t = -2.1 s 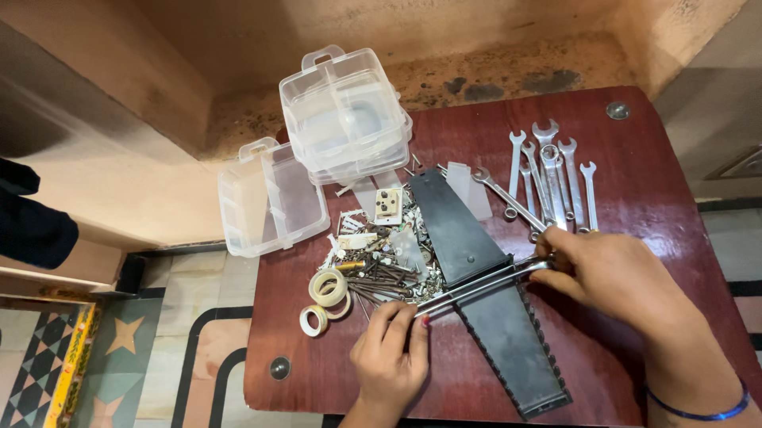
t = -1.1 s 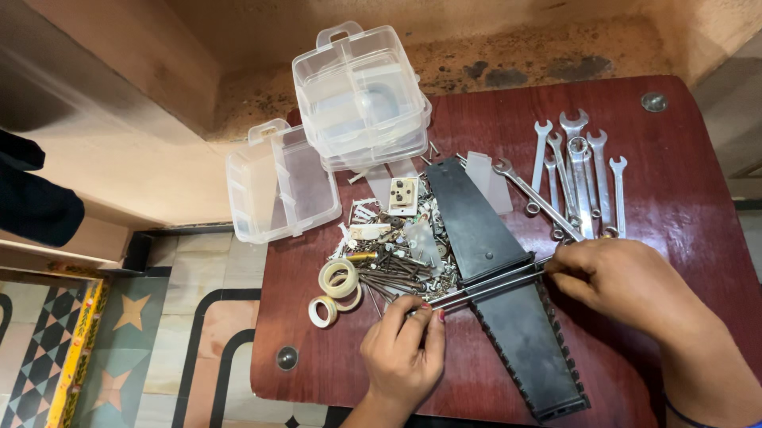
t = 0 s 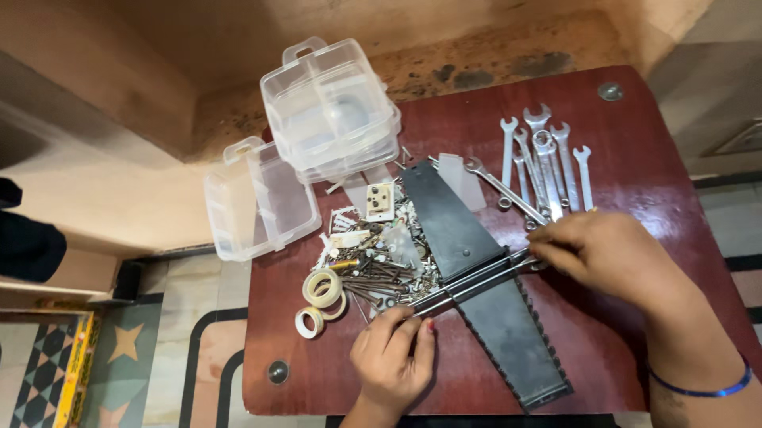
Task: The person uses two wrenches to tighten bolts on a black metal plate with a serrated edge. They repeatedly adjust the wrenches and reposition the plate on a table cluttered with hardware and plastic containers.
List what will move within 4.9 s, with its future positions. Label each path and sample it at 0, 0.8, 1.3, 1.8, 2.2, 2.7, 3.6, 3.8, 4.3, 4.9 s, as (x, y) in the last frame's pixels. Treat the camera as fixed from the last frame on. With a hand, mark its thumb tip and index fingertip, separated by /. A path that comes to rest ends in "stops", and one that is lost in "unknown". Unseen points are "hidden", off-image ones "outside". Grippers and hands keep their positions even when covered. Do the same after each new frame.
left hand: (429, 320)/(419, 318) (490, 391)/(498, 359) (486, 372)/(492, 358) (480, 375)/(492, 359) (478, 374)/(492, 360) (472, 374)/(487, 356) stops
right hand: (533, 252)/(535, 240) (544, 253)/(538, 238) (530, 268)/(543, 249) (532, 267)/(535, 240) (558, 254)/(532, 237) (565, 259)/(532, 237) (554, 259)/(543, 238) (532, 280)/(528, 256) (530, 279)/(531, 262) (536, 276)/(538, 261)

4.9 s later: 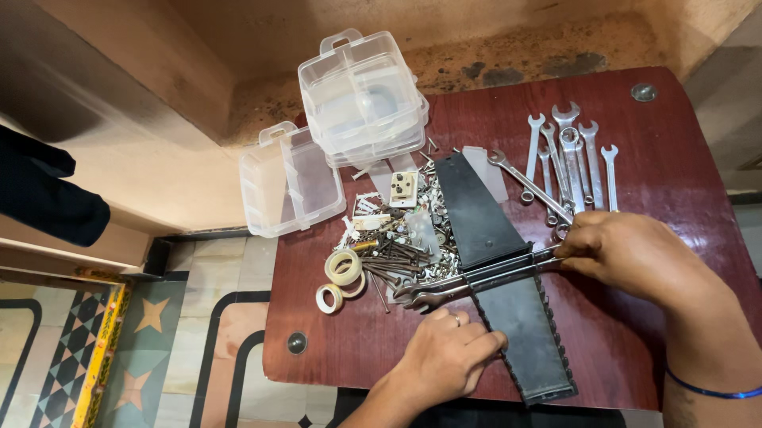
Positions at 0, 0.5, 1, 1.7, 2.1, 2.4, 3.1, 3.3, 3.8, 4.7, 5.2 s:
medium silver combination wrench: (576, 187) (576, 187) (576, 187) (578, 192) (571, 193) (568, 191) (484, 225) (479, 240) (463, 225) (455, 206) (460, 205)
left hand: (487, 355)/(501, 344) (495, 352)/(506, 340) (496, 357)/(503, 345) (507, 361)/(516, 354) (510, 365)/(517, 356) (509, 365)/(517, 354) (432, 243)/(399, 182) (419, 228)/(424, 213) (399, 230)/(402, 221) (409, 232)/(405, 221) (413, 230)/(410, 219)
right hand: (556, 266)/(559, 252) (605, 194)/(610, 184) (581, 209)/(602, 209) (578, 223)/(602, 227) (578, 225)/(601, 229) (580, 218)/(593, 218) (546, 236)/(519, 225) (540, 244)/(521, 236) (587, 208)/(582, 200) (556, 212)/(570, 203) (565, 207)/(589, 210)

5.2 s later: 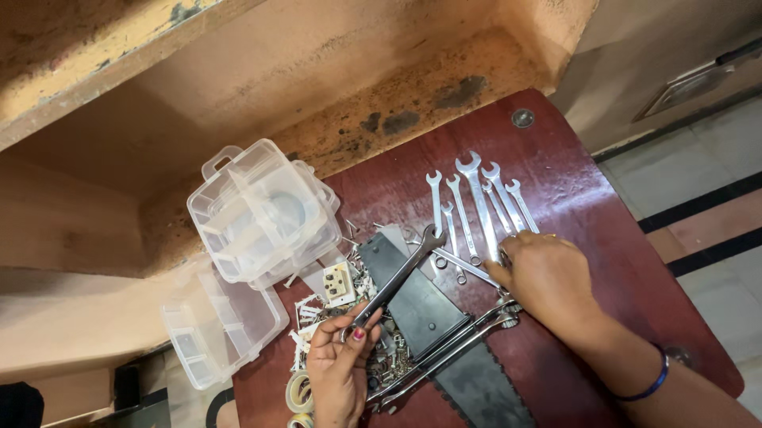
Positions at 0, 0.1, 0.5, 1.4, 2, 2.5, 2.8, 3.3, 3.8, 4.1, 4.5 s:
large silver combination wrench: (444, 359) (444, 359) (444, 359) (444, 359) (444, 359) (460, 356) (460, 352) (449, 359) (484, 395) (550, 385) (559, 294)
medium silver combination wrench: (395, 283) (395, 283) (397, 287) (394, 287) (408, 275) (411, 290) stops
long silver combination wrench: (485, 219) (484, 219) (479, 226) (435, 260) (451, 239) (463, 251) (455, 260) (450, 272) (482, 204) (522, 169) (577, 136)
black serrated wrench holder plate: (443, 347) (443, 347) (443, 347) (443, 347) (443, 347) (443, 347) (443, 347) (458, 356) (452, 352) stops
left hand: (357, 331)/(350, 319) (358, 332)/(351, 319) (360, 334)/(353, 320) (363, 337)/(354, 322) (388, 342)/(379, 326) (433, 401)/(429, 376) (422, 388)/(422, 374) (407, 408)/(416, 392) outside/(443, 421) (474, 414)/(492, 397) (504, 256)/(495, 236)
right hand: (489, 263)/(511, 257) (492, 262)/(511, 254) (499, 253)/(509, 245) (494, 274)/(484, 273) (492, 284)/(491, 276) (502, 289)/(501, 277) (493, 291)/(500, 274) (491, 294)/(485, 271) (502, 248)/(505, 241) (534, 216)/(539, 216) (573, 189)/(576, 192)

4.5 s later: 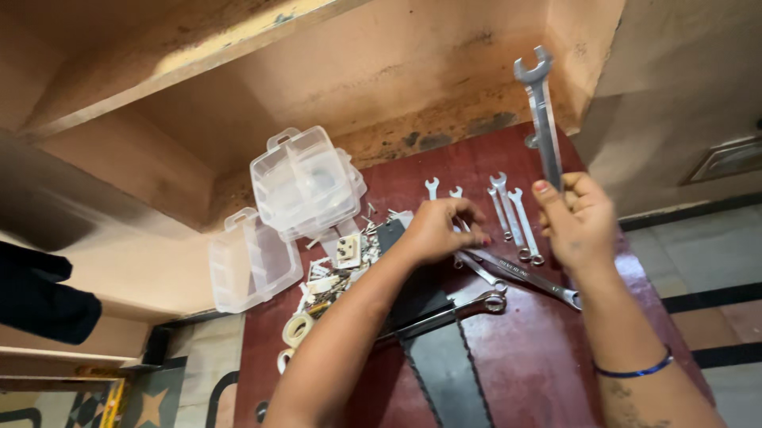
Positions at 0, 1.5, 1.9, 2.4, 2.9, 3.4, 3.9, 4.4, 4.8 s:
large silver combination wrench: (522, 275) (470, 254) stops
long silver combination wrench: (547, 140) (430, 275) (443, 305) (432, 329) (432, 334) (433, 334) (434, 336) (434, 336) (439, 333)
left hand: (483, 241)/(478, 224) (326, 286)/(337, 274) (364, 310)/(362, 299) (374, 343)/(369, 335) (372, 344)/(369, 338) (372, 345)/(363, 341) (372, 347)/(368, 342) (371, 347)/(370, 346) (385, 339)/(372, 330)
right hand: (540, 183)/(546, 190) (498, 240)/(468, 231) (466, 294)/(460, 286) (450, 321)/(444, 307) (447, 323)/(442, 310) (450, 322)/(445, 311) (453, 324)/(445, 312) (453, 325)/(449, 321) (464, 256)/(462, 250)

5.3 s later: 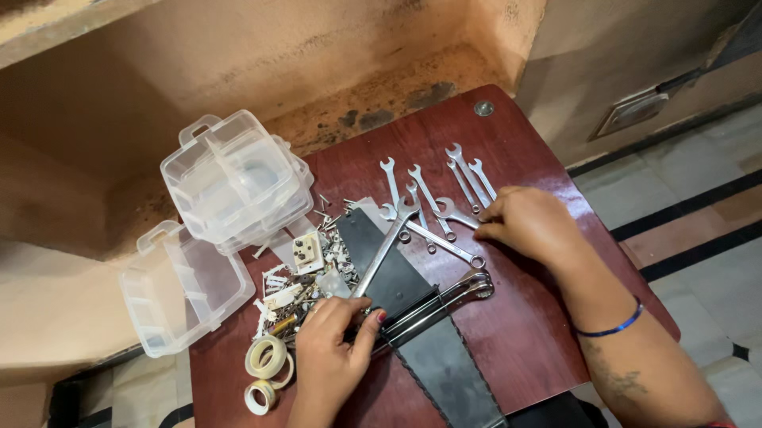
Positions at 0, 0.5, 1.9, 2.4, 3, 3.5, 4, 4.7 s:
large silver combination wrench: (494, 234) (488, 240) (378, 255) (376, 255) (375, 266) (380, 268) (381, 269) (391, 272)
left hand: (379, 315)/(367, 304) (378, 309)/(362, 284) (309, 288)/(321, 273) (292, 282)/(311, 264) (288, 287)/(311, 270) (310, 295)/(313, 273) (326, 309)/(320, 273) (348, 307)/(333, 274)
right hand: (479, 235)/(487, 222) (478, 239)/(486, 228) (460, 207)/(448, 193) (458, 217)/(450, 200) (466, 223)/(458, 207) (474, 223)/(464, 208) (472, 224)/(466, 209) (451, 245)/(444, 230)

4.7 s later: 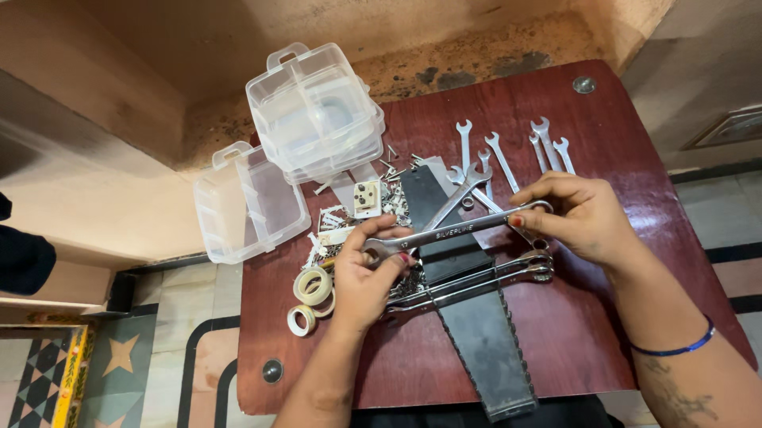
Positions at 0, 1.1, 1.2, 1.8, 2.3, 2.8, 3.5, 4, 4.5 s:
large silver combination wrench: (457, 231) (457, 296) (457, 294) (454, 299) (454, 299) (456, 297) (456, 297) (455, 308) (468, 301)
left hand: (402, 258)/(393, 223) (416, 319)/(409, 310) (414, 316)/(409, 307) (411, 321)/(410, 312) (426, 329)/(416, 308) (428, 337)/(418, 309) (426, 337)/(416, 306) (423, 328)/(421, 314) (432, 336)/(426, 312)
right hand: (521, 219)/(515, 203) (510, 298)/(511, 282) (505, 298)/(504, 282) (503, 296)/(500, 286) (508, 294)/(505, 280) (509, 291)/(510, 275) (507, 293)/(508, 276) (505, 300)/(503, 282) (516, 253)/(513, 249)

